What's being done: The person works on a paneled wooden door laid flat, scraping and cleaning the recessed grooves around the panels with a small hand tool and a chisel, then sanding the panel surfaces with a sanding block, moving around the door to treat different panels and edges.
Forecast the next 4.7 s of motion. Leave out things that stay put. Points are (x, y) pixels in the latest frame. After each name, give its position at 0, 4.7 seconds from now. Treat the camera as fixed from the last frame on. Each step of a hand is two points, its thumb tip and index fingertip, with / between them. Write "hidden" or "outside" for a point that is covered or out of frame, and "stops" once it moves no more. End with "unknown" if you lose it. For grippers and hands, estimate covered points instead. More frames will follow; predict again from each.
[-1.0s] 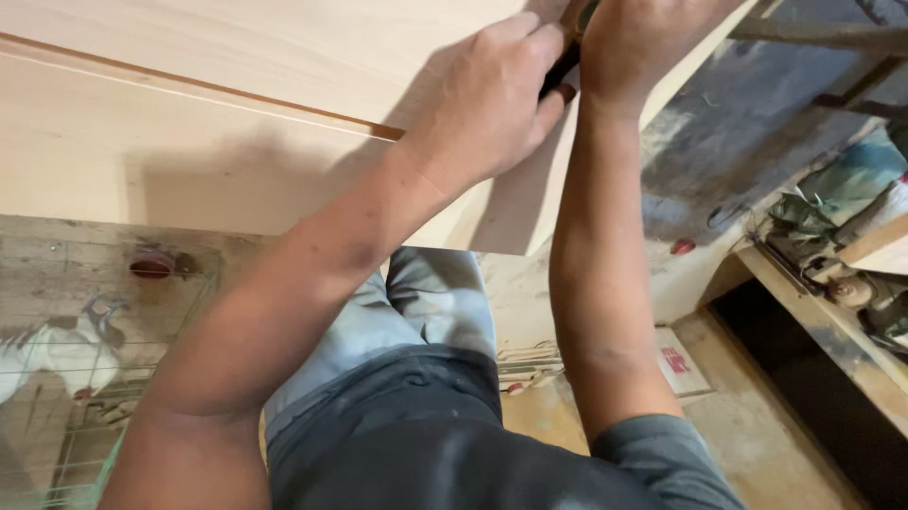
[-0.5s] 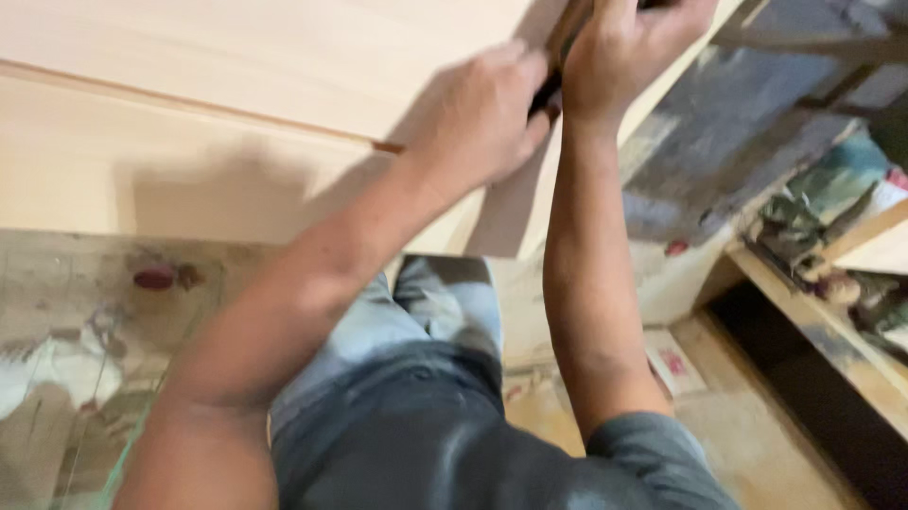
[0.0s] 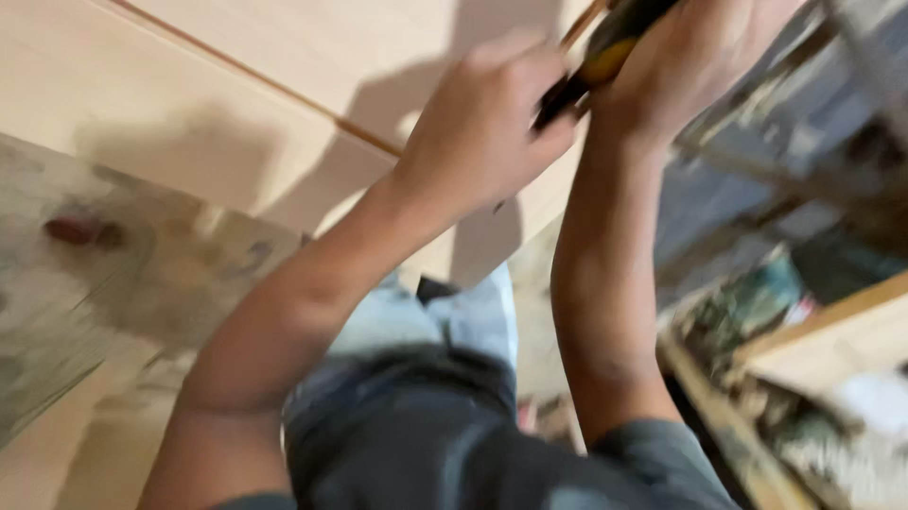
chisel with yellow and black handle: (596, 71) (351, 124)
left hand: (567, 111)/(546, 92) (379, 126)/(348, 125)

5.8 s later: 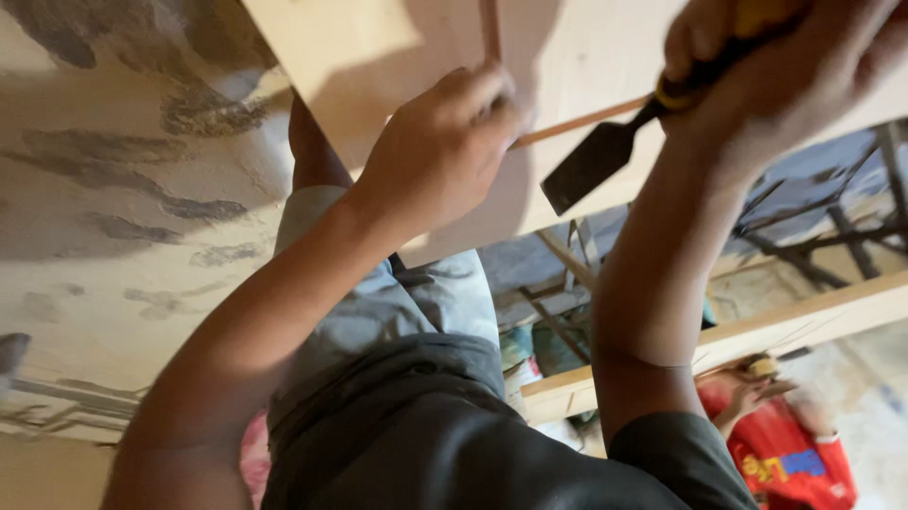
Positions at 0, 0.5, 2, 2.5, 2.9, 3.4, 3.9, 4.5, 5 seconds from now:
chisel with yellow and black handle: (670, 96) (676, 205) hidden outside outside stops
folded reddish-brown sandpaper: hidden hidden hidden hidden hidden outside (627, 101) (648, 108) (755, 79)
left hand: (509, 128)/(520, 115) (487, 181)/(482, 167) (475, 213)/(506, 152) (487, 162)/(485, 151) unknown
right hand: outside/(765, 29) (793, 171)/(819, 123) (790, 106)/(800, 96) outside (637, 17)/outside (695, 101)/(741, 105) (701, 96)/(742, 102) (704, 101)/(753, 105) (703, 101)/(750, 105)

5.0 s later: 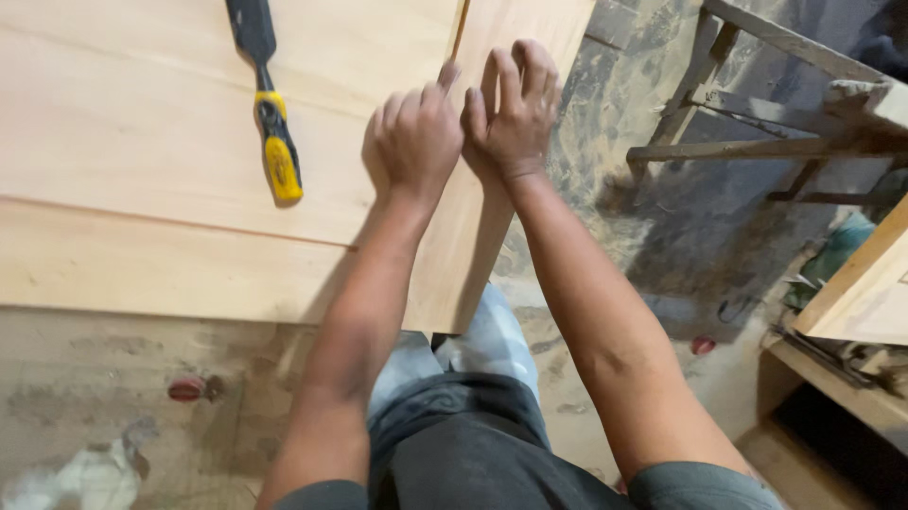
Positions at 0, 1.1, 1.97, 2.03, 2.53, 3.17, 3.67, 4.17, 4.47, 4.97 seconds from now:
folded reddish-brown sandpaper: (447, 78) (423, 154) (401, 191) (402, 186) (391, 118) (386, 109) (390, 117) (372, 186) (407, 16) (420, 8)
left hand: (434, 115)/(430, 132) (428, 160)/(411, 170) (334, 158)/(295, 169) (319, 149)/(278, 162) (374, 260)/(342, 274) (367, 248)/(349, 275) (365, 248)/(344, 285) (366, 250)/(344, 284) (371, 250)/(352, 279) (381, 258)/(365, 275)
right hand: (474, 90)/(500, 51) (469, 89)/(492, 48) (416, 183)/(398, 175) (411, 182)/(397, 173) (406, 110)/(392, 122) (386, 115)/(383, 124) (383, 142)/(379, 142) (377, 156)/(376, 160) (400, 23)/(401, 18) (400, 29)/(408, 24)

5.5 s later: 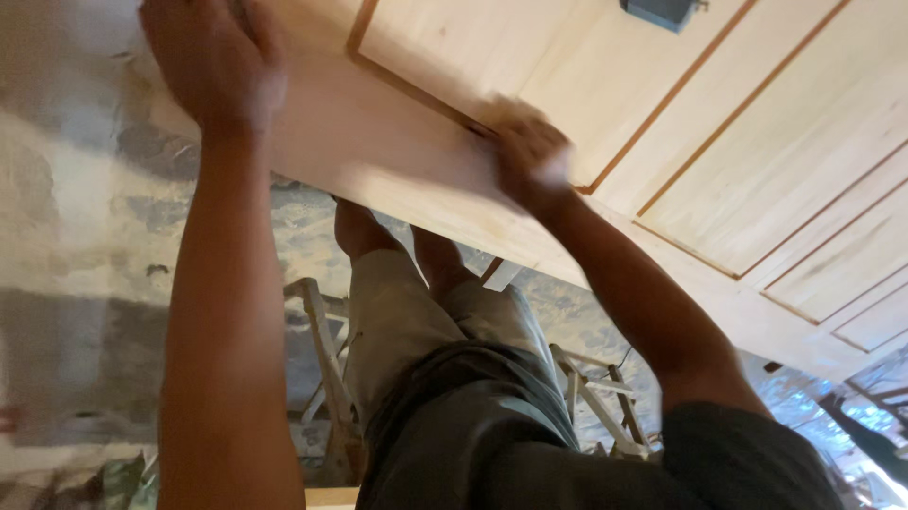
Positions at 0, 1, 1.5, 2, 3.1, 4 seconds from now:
chisel with yellow and black handle: (653, 10) hidden hidden hidden (576, 25) (618, 203)
folded reddish-brown sandpaper: (484, 133) (481, 144) (481, 147) (460, 137) hidden (522, 239)
right hand: (493, 129)/(491, 133) (487, 152)/(487, 141) (482, 160)/(492, 157) (456, 154)/(457, 136) (553, 164)/(599, 139) (680, 190)/(644, 194)

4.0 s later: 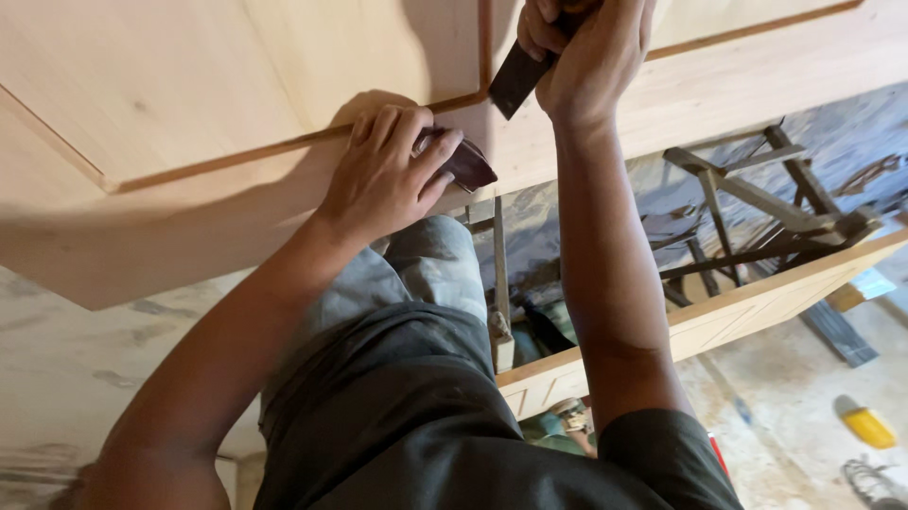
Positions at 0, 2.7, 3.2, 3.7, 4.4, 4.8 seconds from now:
chisel with yellow and black handle: (556, 28) hidden (667, 117) (658, 99) (644, 70) (642, 67)
folded reddish-brown sandpaper: (460, 159) (399, 123) (415, 119) (428, 120) (412, 118) (409, 106)
left hand: (447, 179)/(448, 136) (392, 112)/(385, 116) (414, 121)/(417, 120) (426, 123)/(413, 126) (427, 123)/(415, 123) (394, 103)/(396, 112)

